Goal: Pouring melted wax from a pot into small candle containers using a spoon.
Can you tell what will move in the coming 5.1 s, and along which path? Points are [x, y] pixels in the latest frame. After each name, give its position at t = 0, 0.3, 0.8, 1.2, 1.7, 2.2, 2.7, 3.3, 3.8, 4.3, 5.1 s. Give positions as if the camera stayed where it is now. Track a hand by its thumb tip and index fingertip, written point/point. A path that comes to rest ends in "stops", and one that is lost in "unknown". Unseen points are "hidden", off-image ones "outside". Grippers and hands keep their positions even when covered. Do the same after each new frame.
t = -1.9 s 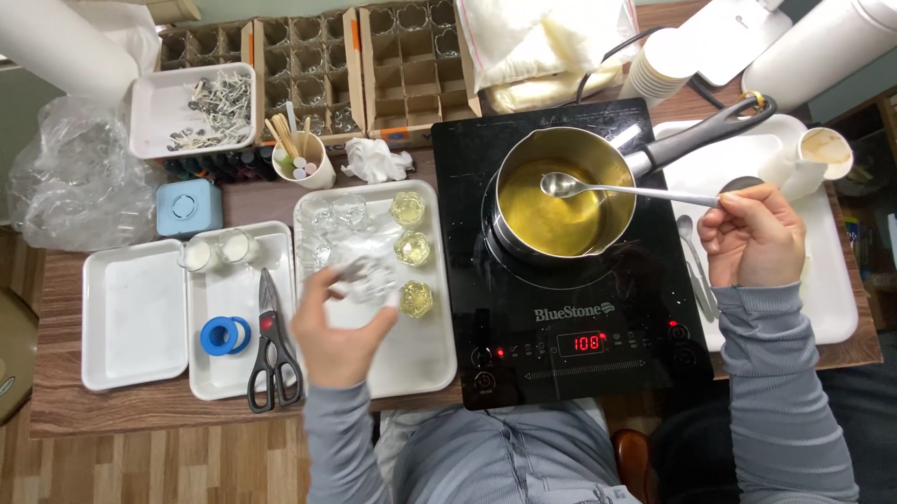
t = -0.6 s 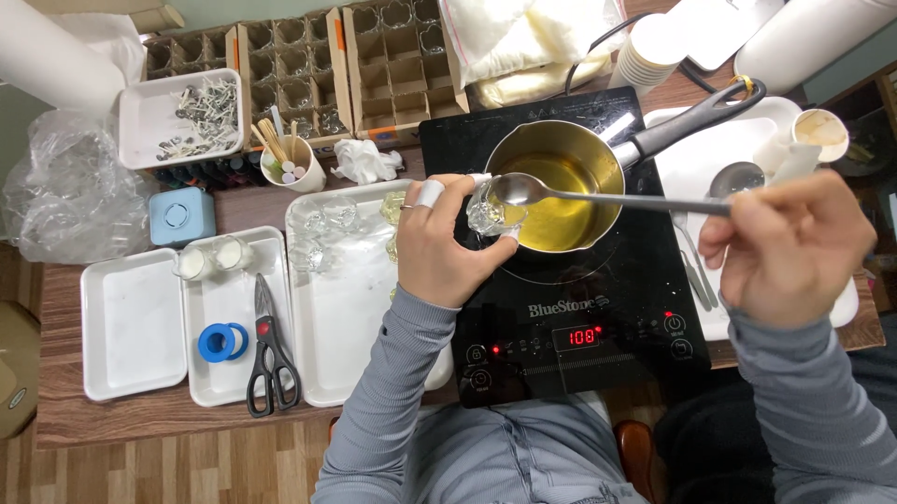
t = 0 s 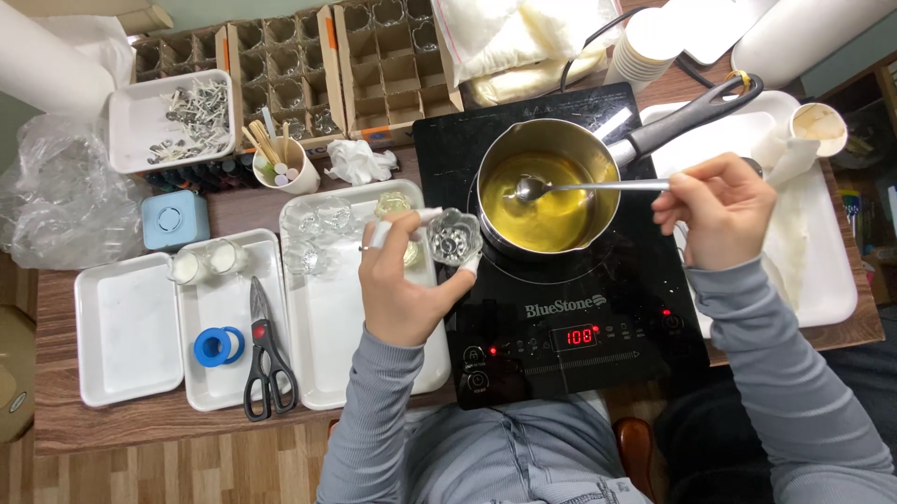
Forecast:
small flower-shaped glass candle cup: [454, 238] [449, 250] [457, 246] [484, 221] [500, 208] [495, 207] [460, 238] [465, 243] [484, 232] [492, 223] [458, 212]
long-handled metal spoon: [605, 186] [588, 192] [594, 186] [630, 162] [625, 195] [643, 183] [596, 186] [584, 188] [623, 168] [607, 217] [627, 166]
left hand: [467, 262]/[435, 218] [462, 276]/[429, 231] [468, 274]/[437, 230] [499, 247]/[470, 200] [516, 232]/[484, 182] [514, 234]/[479, 183] [472, 263]/[442, 220] [478, 267]/[447, 226] [498, 255]/[468, 210] [508, 247]/[475, 201] [472, 241]/[441, 191]
right hand: [682, 173]/[687, 179] [660, 175]/[663, 179] [681, 181]/[682, 183] [745, 162]/[750, 173] [746, 189]/[744, 207] [783, 183]/[781, 196] [670, 173]/[675, 179] [669, 178]/[669, 182] [737, 165]/[740, 177] [721, 203]/[725, 224] [724, 168]/[732, 175]

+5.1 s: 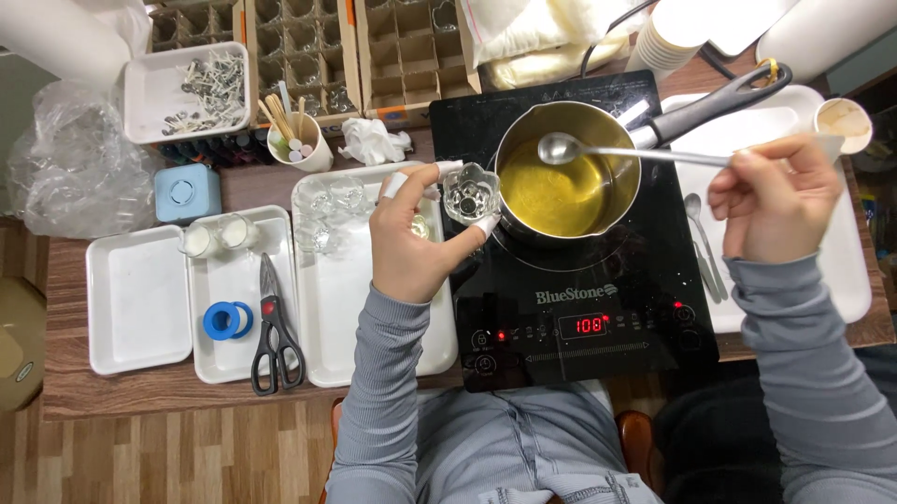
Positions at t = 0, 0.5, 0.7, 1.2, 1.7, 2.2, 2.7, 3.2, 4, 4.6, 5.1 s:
small flower-shaped glass candle cup: [471, 195] [457, 196] [458, 202] [490, 219] [505, 216] [503, 214] [484, 220] [480, 223] [504, 218] [503, 216] [481, 225]
long-handled metal spoon: [645, 154] [606, 179] [597, 180] [636, 159] [622, 194] [641, 205] [613, 171] [596, 175] [628, 183] [640, 210] [613, 174]
left hand: [484, 224]/[454, 172] [472, 227]/[439, 174] [472, 231]/[440, 182] [504, 247]/[477, 202] [519, 241]/[489, 194] [521, 239]/[488, 192] [494, 245]/[460, 204] [492, 250]/[461, 210] [520, 240]/[491, 194] [517, 241]/[485, 193] [492, 249]/[459, 210]
right hand: [747, 158]/[755, 166] [678, 162]/[683, 168] [675, 166]/[679, 170] [737, 159]/[741, 168] [745, 186]/[750, 199] [770, 210]/[773, 215] [690, 160]/[692, 165] [681, 168]/[683, 171] [753, 175]/[758, 193] [767, 217]/[764, 226] [691, 168]/[694, 174]

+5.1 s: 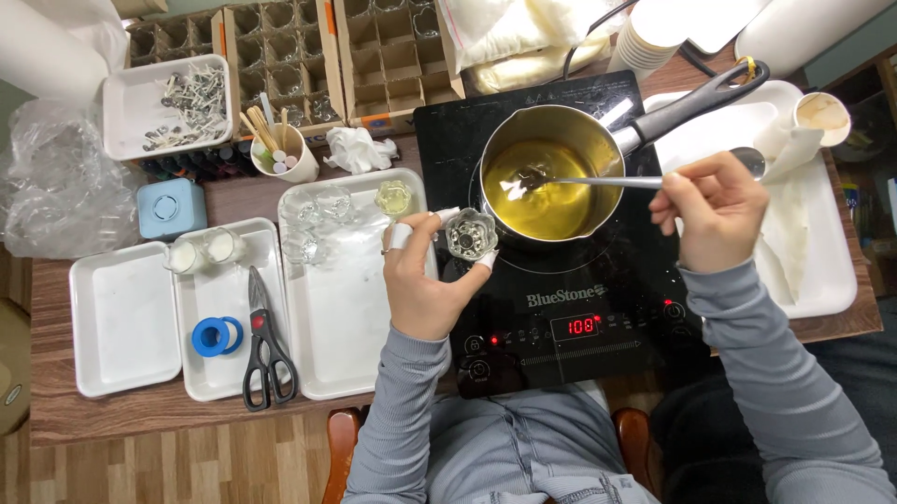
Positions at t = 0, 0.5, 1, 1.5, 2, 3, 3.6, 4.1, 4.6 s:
small flower-shaped glass candle cup: [471, 235] [471, 240] [493, 227] [501, 220] [499, 221] [470, 235] [484, 234] stops
long-handled metal spoon: [600, 181] [581, 189] [631, 164] [621, 202] [634, 223] [577, 198] [616, 175] [600, 230] [629, 184]
left hand: [482, 258]/[449, 221] [483, 262]/[453, 222] [510, 252]/[476, 204] [521, 243]/[486, 196] [520, 245]/[486, 196] [485, 257]/[451, 215] [499, 258]/[465, 216] [509, 254]/[477, 209] [507, 254]/[472, 209]
right hand: [675, 174]/[678, 179] [661, 181]/[664, 185] [740, 163]/[746, 179] [738, 194]/[740, 212] [753, 239]/[760, 230] [647, 189]/[649, 192] [719, 174]/[723, 190] [713, 226]/[712, 234] [737, 189]/[740, 207]

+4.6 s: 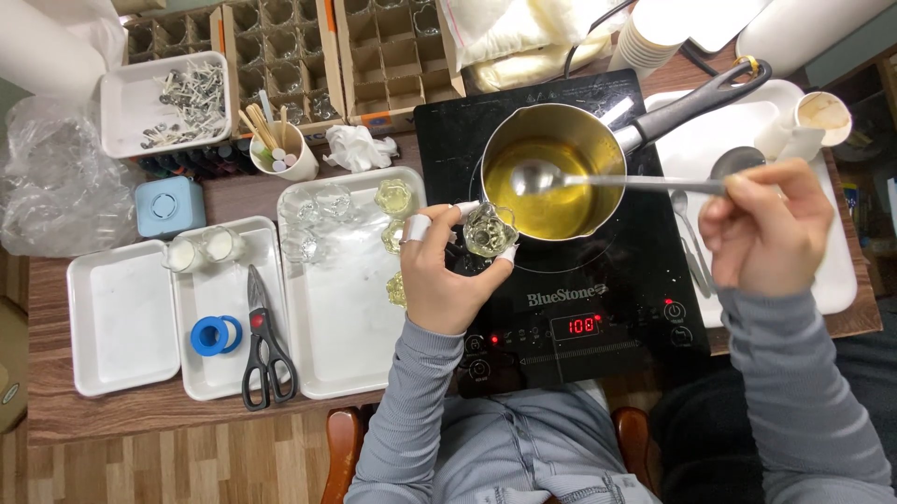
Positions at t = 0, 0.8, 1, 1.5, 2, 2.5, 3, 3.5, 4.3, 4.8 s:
long-handled metal spoon: [628, 182] [575, 188] [580, 183] [614, 174] [594, 230] [616, 203] [592, 182] [582, 183] [595, 214] [594, 246]
right hand: [736, 187]/[739, 205] [646, 176]/[649, 181] [661, 177]/[663, 182] [724, 170]/[726, 188] [702, 223]/[701, 235] [732, 198]/[731, 219] [668, 174]/[671, 179] [662, 180]/[664, 182] [702, 202]/[703, 214] [705, 263]/[705, 254]

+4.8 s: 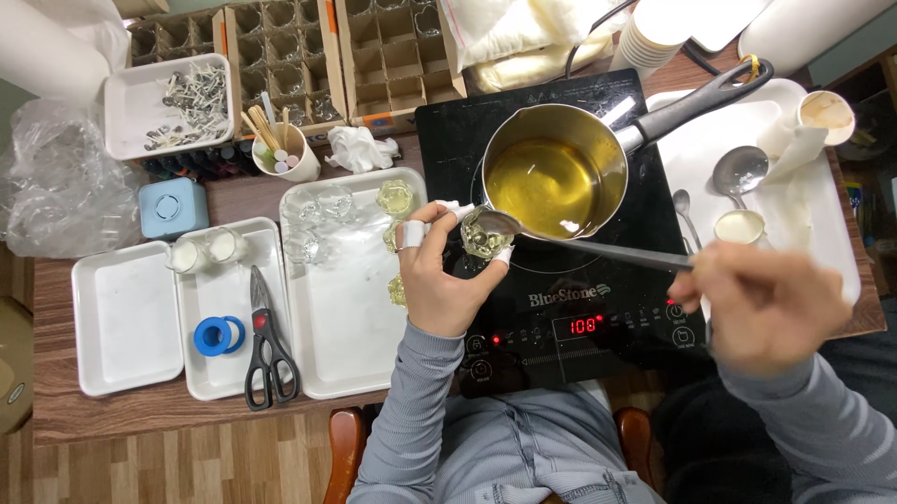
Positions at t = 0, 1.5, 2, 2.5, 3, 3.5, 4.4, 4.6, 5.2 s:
long-handled metal spoon: [596, 248] [609, 189] [584, 254] [615, 180] [581, 191] [600, 175] [581, 259] [600, 222] [590, 187]
right hand: [706, 264]/[706, 255] [718, 180]/[720, 195] [692, 259]/[693, 252] [715, 176]/[716, 184] [657, 180]/[659, 183] [694, 176]/[700, 180] [679, 272]/[680, 269] [711, 218]/[710, 226] [665, 178]/[665, 183]

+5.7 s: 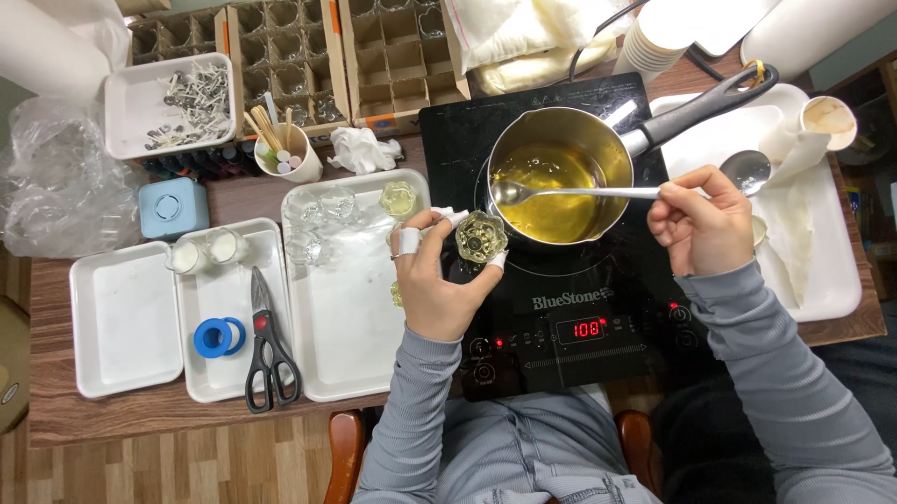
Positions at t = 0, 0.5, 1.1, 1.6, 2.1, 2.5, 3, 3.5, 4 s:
long-handled metal spoon: [589, 192] [614, 182] [589, 252] [621, 181] [601, 180] [583, 192] [608, 177] [588, 234] [617, 207]
right hand: [671, 187]/[673, 190] [722, 179]/[726, 193] [698, 247]/[696, 247] [725, 181]/[726, 191] [668, 173]/[670, 177] [659, 183]/[660, 186] [708, 176]/[713, 187] [690, 225]/[689, 235] [732, 202]/[734, 219]

